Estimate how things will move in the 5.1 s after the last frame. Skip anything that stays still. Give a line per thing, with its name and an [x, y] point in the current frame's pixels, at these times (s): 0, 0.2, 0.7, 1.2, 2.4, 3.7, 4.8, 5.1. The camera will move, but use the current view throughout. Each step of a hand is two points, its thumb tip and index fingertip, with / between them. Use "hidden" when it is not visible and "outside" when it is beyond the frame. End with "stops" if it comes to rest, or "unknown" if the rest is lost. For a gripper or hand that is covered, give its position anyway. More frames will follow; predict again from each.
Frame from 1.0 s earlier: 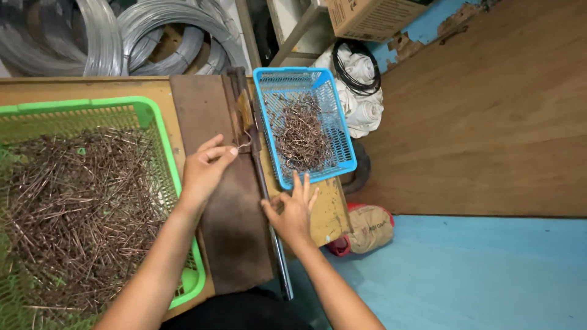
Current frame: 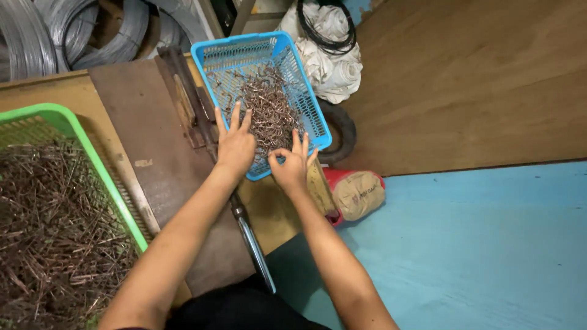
short copper wire piece: hidden hidden hidden hidden [81, 193] [172, 127] [199, 116] [200, 116]
left hand: [253, 144]/[251, 140] [253, 145]/[253, 142] [170, 184]/[172, 180] [54, 246]/[36, 236] [59, 216]/[54, 207] [155, 135]/[154, 130] [186, 124]/[185, 121] [186, 124]/[185, 121]
right hand: [271, 155]/[271, 155] [273, 155]/[273, 155] [197, 161]/[190, 156] [62, 218]/[48, 204] [101, 176]/[103, 180] [227, 206]/[238, 203] stops

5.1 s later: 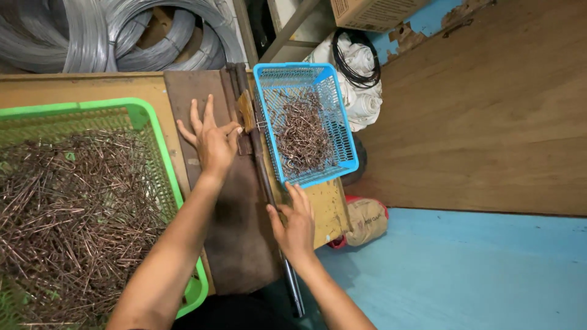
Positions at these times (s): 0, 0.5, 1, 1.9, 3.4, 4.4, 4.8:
steel lever handle of the bending tool: [271, 202] [272, 200] [266, 196] [265, 190] [267, 194] [290, 198] [292, 193]
short copper wire piece: [253, 126] [254, 126] [250, 127] [246, 128] [246, 128] [247, 132] [249, 138]
right hand: [268, 209]/[274, 209] [278, 202]/[271, 237] [271, 203]/[267, 236] [270, 204]/[267, 237] [271, 204]/[269, 238] [287, 200]/[297, 205] [289, 200]/[299, 204]

